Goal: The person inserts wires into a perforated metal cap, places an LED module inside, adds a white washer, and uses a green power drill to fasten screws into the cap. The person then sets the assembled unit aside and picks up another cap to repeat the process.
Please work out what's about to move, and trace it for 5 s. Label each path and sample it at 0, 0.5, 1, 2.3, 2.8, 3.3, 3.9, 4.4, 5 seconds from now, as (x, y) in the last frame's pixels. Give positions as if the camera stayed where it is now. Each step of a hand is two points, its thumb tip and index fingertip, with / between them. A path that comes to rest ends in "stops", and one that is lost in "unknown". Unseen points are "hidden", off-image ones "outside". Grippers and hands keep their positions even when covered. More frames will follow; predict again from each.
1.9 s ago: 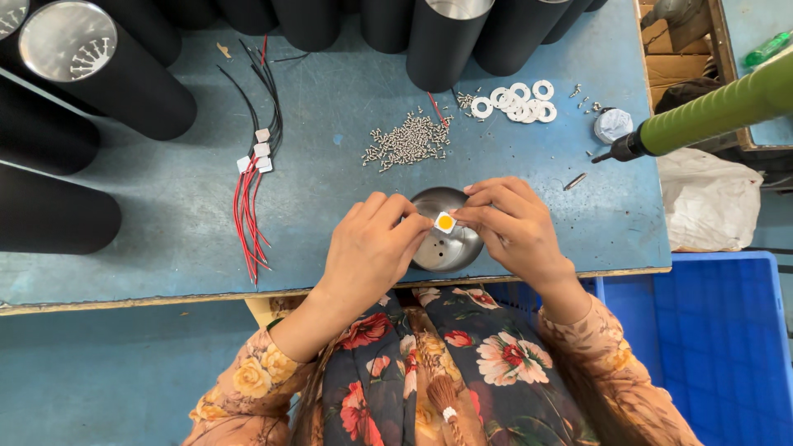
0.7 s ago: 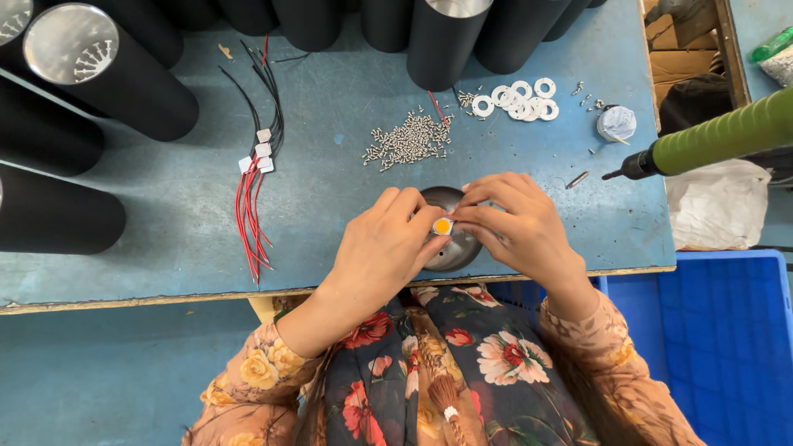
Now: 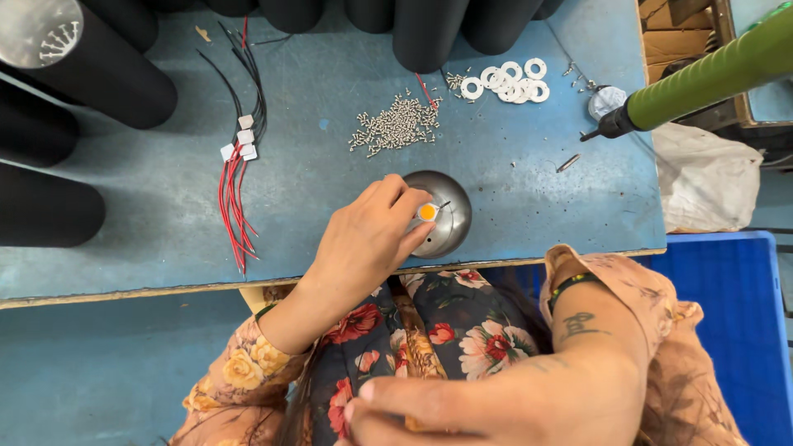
black metal cylinder with perforated plate: (432, 214) (432, 214) (432, 214) (369, 280) (326, 306) (348, 279) (347, 274) (349, 272) (354, 270)
yellow and white LED module with wires: (428, 212) (433, 206) (428, 208) hidden (343, 273) hidden hidden hidden hidden
left hand: (430, 227)/(423, 201) (437, 221)/(425, 201) (430, 223)/(424, 200) (323, 315)/(357, 269) (312, 319)/(331, 291) (322, 294)/(338, 267) (355, 282)/(358, 264) (355, 269)/(360, 246) (359, 268)/(364, 246)
right hand: (439, 387)/(371, 418) (535, 372)/(485, 347) (451, 286)/(474, 166) (387, 327)/(378, 217) (356, 345)/(328, 239) (365, 326)/(359, 219) (364, 317)/(364, 216) (367, 311)/(365, 218) (362, 313)/(374, 217)

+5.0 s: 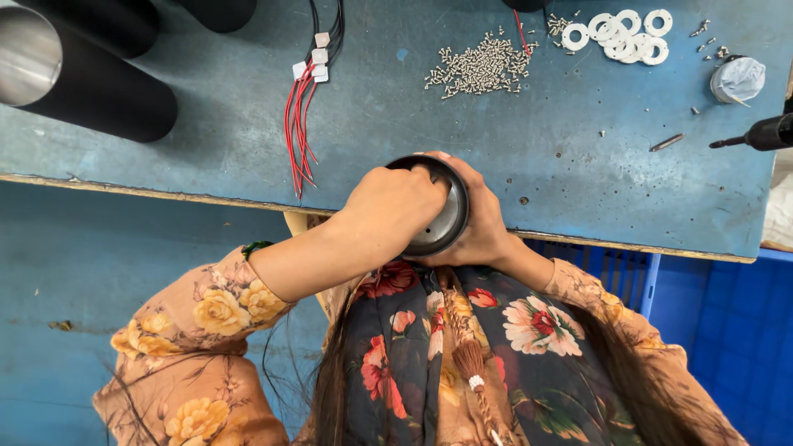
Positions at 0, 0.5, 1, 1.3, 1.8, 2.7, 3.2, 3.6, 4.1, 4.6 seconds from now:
black metal cylinder with perforated plate: (423, 207) (423, 208) (429, 205) (441, 210) (440, 207) (425, 217) (423, 213) (442, 217) stops
left hand: (417, 211)/(425, 190) (414, 212)/(426, 189) (425, 208)/(437, 183) (398, 220)/(411, 195) (426, 217)/(432, 205) (421, 233)/(426, 224) (415, 217)/(414, 214) (433, 226)/(438, 216) (431, 220)/(434, 220) (441, 222)/(447, 209)
right hand: (411, 255)/(446, 160) (412, 254)/(443, 159) (413, 251)/(458, 158) (421, 254)/(471, 161) (426, 254)/(473, 158) (420, 266)/(446, 166) (417, 262)/(443, 162) (434, 272)/(462, 163) outside/(700, 132) (446, 276)/(451, 163)

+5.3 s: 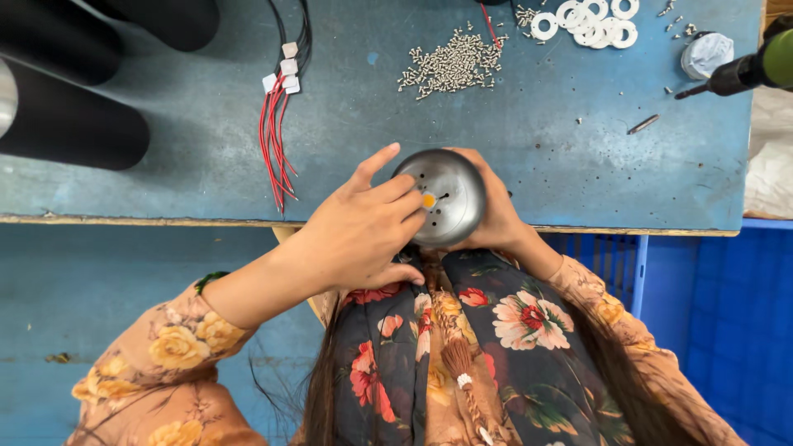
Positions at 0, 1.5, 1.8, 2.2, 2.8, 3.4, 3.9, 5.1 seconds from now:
black metal cylinder with perforated plate: (437, 199) (445, 185) (450, 170) stops
yellow and white LED module with wires: (428, 199) (438, 193) (440, 171) stops
white ring washer: hidden hidden hidden hidden hidden (537, 17) (404, 93) (387, 161)
left hand: (420, 283)/(406, 221) (431, 243)/(439, 177) (407, 225)/(379, 165) (401, 196)/(390, 170) (413, 204)/(406, 180) (363, 143)/(371, 132) (390, 94)/(393, 84) (393, 175)/(390, 147)
right hand: (435, 245)/(449, 155) (428, 227)/(468, 147) (445, 213)/(486, 124) (609, 57)/(598, 63) (567, 31)/outside (525, 25)/outside (412, 112)/(401, 70) (519, 134)/(519, 139)

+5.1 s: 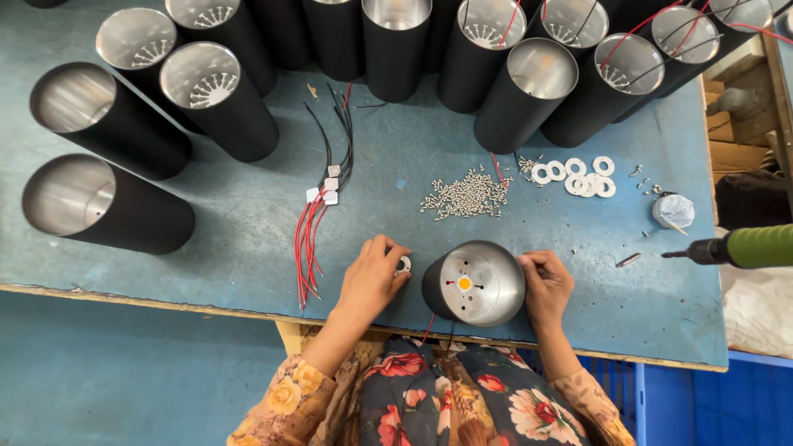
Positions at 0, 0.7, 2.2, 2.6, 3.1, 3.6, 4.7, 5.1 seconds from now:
black metal cylinder with perforated plate: (475, 284) (475, 284) (475, 284) (475, 284) (469, 287) (457, 291) (454, 293) (456, 298)
yellow and white LED module with wires: (465, 284) (465, 284) (465, 284) (465, 284) (457, 291) hidden (448, 292) (447, 294)
white ring washer: (403, 264) (409, 234) (378, 247) (385, 241) (465, 296) hidden (440, 293) (442, 296)
left hand: (406, 277)/(406, 252) (389, 227)/(412, 206) (373, 256)/(385, 237) (384, 251)/(386, 226) (445, 311)/(462, 281) (431, 294)/(441, 283) (408, 344)/(428, 308) (416, 309)/(423, 309)
right hand: (520, 252)/(519, 255) (530, 246)/(517, 248) (515, 249)/(526, 234) (511, 248)/(521, 231) (435, 337)/(453, 275) (424, 330)/(461, 262) stops

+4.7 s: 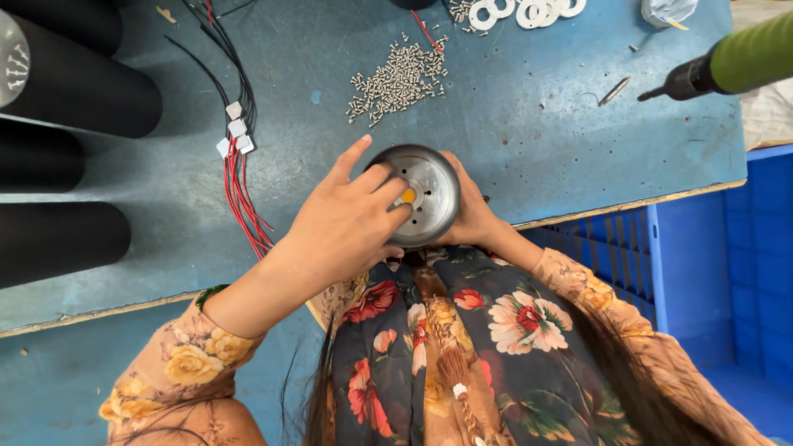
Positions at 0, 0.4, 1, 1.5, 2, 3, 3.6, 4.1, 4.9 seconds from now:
black metal cylinder with perforated plate: (411, 196) (417, 203) (420, 191) (428, 188) (428, 198) (429, 187) (434, 185) (437, 191) (434, 195)
left hand: (391, 257)/(399, 216) (386, 221)/(395, 218) (390, 214)/(401, 211) (385, 220)/(400, 208) (397, 227)/(409, 222) (392, 219)/(402, 217) (414, 198)/(411, 188) (424, 198)/(426, 185) (428, 201)/(426, 194)
right hand: (411, 237)/(423, 154) (417, 235)/(426, 159) (415, 234)/(424, 146) (421, 234)/(422, 168) (428, 234)/(432, 166) (423, 234)/(424, 169) (429, 237)/(431, 168) stops

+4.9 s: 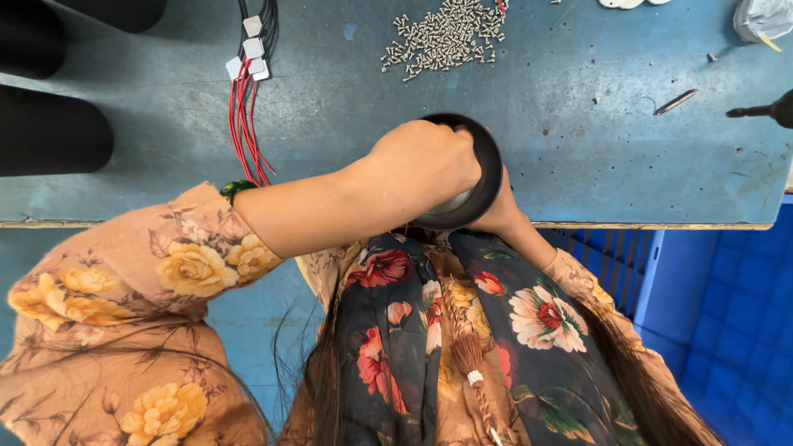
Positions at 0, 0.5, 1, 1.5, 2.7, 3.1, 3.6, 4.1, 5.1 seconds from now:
black metal cylinder with perforated plate: (449, 171) (451, 170) (445, 161) (446, 149) (454, 164) (447, 169) (449, 173) (453, 173) (444, 158)
left hand: (443, 177)/(442, 170) (448, 179)/(447, 173) (440, 177)/(445, 170) (440, 172)/(445, 161) (407, 238)/(414, 192) (412, 236)/(417, 187) (409, 197)/(418, 191) (409, 198)/(427, 191) (405, 181)/(417, 179)
right hand: (432, 211)/(456, 145) (433, 211)/(454, 144) (425, 208)/(445, 131) (426, 204)/(444, 133) (430, 210)/(447, 134) (433, 209)/(450, 143) (436, 213)/(458, 138) (438, 212)/(455, 145) (422, 204)/(443, 127)

